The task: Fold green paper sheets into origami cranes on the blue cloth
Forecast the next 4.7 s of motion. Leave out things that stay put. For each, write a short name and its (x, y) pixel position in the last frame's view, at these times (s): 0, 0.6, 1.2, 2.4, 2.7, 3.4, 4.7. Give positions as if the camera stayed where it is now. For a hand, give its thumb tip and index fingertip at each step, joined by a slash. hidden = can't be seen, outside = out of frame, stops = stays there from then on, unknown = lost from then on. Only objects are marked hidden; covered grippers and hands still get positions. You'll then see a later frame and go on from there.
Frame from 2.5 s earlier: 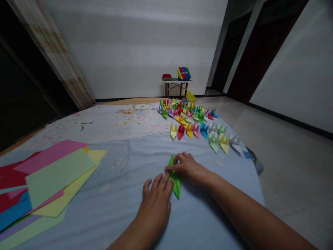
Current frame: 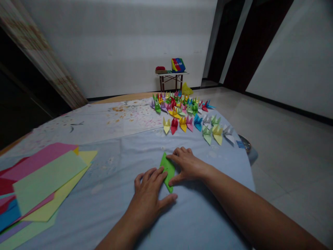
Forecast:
bright green folded origami paper: (168, 172) (168, 171) (168, 171) (168, 170) (167, 170) (161, 171) (161, 174)
left hand: (172, 195)/(168, 174) (165, 183)/(168, 174) stops
right hand: (171, 185)/(166, 158) (174, 187)/(166, 157) (176, 190)/(166, 157) (171, 173)/(168, 153) (169, 173)/(169, 159) (165, 163)/(168, 162) (166, 164)/(165, 166)

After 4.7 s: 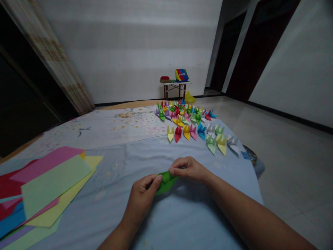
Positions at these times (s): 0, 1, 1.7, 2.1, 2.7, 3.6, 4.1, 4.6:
bright green folded origami paper: (166, 182) (161, 176) (162, 162) (156, 173) (157, 170) (156, 168) (158, 172) (157, 171)
left hand: (162, 178)/(166, 177) (158, 184)/(157, 167) (163, 182)/(149, 160) (160, 178)/(157, 165) (154, 176)/(150, 162) (150, 172)/(153, 165) (156, 177)/(155, 164) (157, 178)/(153, 164)
right hand: (171, 172)/(170, 174) (177, 172)/(173, 168) (168, 166)/(169, 170) (165, 175)/(161, 168) (165, 176)/(165, 172) (166, 174)/(163, 174) (166, 173)/(168, 172) (161, 164)/(157, 159)

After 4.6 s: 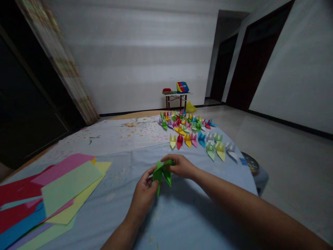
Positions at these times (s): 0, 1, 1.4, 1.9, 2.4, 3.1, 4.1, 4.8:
bright green folded origami paper: (162, 174) (159, 167) (158, 168) (160, 168) (159, 169) (157, 171) (156, 176) (156, 170)
left hand: (161, 179)/(158, 167) (159, 163)/(160, 165) (158, 165)/(159, 164) (158, 166)/(162, 164) (158, 167)/(159, 166) (159, 166)/(156, 165) (156, 165)/(157, 169) (161, 171)/(157, 167)
right hand: (165, 167)/(162, 163) (164, 170)/(156, 165) (163, 173)/(156, 168) (163, 169)/(163, 169) (164, 165)/(164, 164) (162, 161)/(162, 166) (159, 166)/(163, 170) (163, 167)/(163, 163)

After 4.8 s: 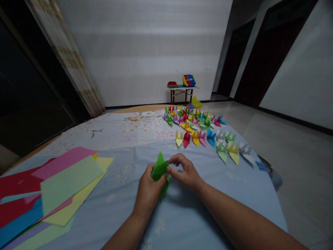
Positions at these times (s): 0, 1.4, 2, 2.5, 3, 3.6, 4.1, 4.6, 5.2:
bright green folded origami paper: (161, 172) (165, 181) (167, 183) (164, 180) (167, 181) (167, 184) (167, 181) (169, 184) (169, 190)
left hand: (168, 173)/(163, 168) (174, 177)/(168, 172) (176, 182)/(172, 174) (171, 177)/(164, 169) unknown
right hand: (169, 169)/(170, 164) (169, 166)/(168, 169) (170, 163)/(169, 167) (169, 169)/(169, 168) (173, 167)/(169, 169) (170, 168)/(168, 162) (170, 168)/(168, 162) (172, 165)/(171, 164) (169, 173)/(166, 174)

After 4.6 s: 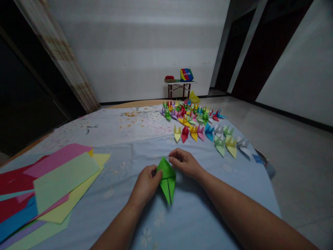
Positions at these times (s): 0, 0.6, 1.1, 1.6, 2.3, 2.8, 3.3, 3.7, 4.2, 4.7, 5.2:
bright green folded origami paper: (167, 178) (167, 184) (166, 184) (166, 184) (166, 185) (167, 185) stops
left hand: (164, 171)/(164, 175) (165, 167)/(165, 167) (164, 166)/(164, 166) (162, 163)/(164, 166) (162, 164)/(164, 165) (164, 165)/(165, 165) (163, 166)/(165, 164) (166, 168)/(166, 167) (164, 165)/(166, 166) (159, 162)/(163, 165) (166, 171)/(163, 162)
right hand: (170, 160)/(169, 159) (168, 168)/(165, 169) (167, 168)/(165, 169) (165, 170)/(163, 168) (165, 170)/(164, 169) (164, 175)/(167, 174) (164, 175)/(168, 174) (166, 174)/(169, 174) (165, 172)/(169, 174) (166, 169)/(169, 172) (169, 171)/(170, 173)

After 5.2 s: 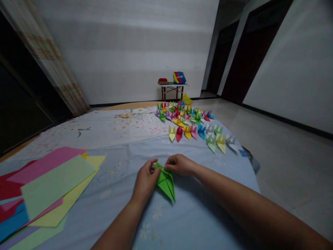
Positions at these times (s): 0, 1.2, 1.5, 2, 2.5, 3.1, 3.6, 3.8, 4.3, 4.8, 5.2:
bright green folded origami paper: (165, 181) (162, 168) (163, 167) (158, 171) stops
left hand: (162, 168)/(159, 160) (154, 157)/(153, 155) (157, 157)/(162, 159) (160, 161)/(158, 161) (159, 159)/(157, 160) (164, 163)/(158, 159) (160, 161)/(156, 157) (160, 161)/(156, 157) (160, 161)/(158, 160) stops
right hand: (165, 169)/(166, 170) (169, 162)/(168, 159) (168, 161)/(168, 161) (165, 162)/(164, 163) (165, 165)/(166, 170) (165, 167)/(167, 170) (165, 169)/(167, 171) (165, 169)/(168, 172) (165, 166)/(166, 169) (165, 165)/(165, 165) (166, 164)/(167, 162)

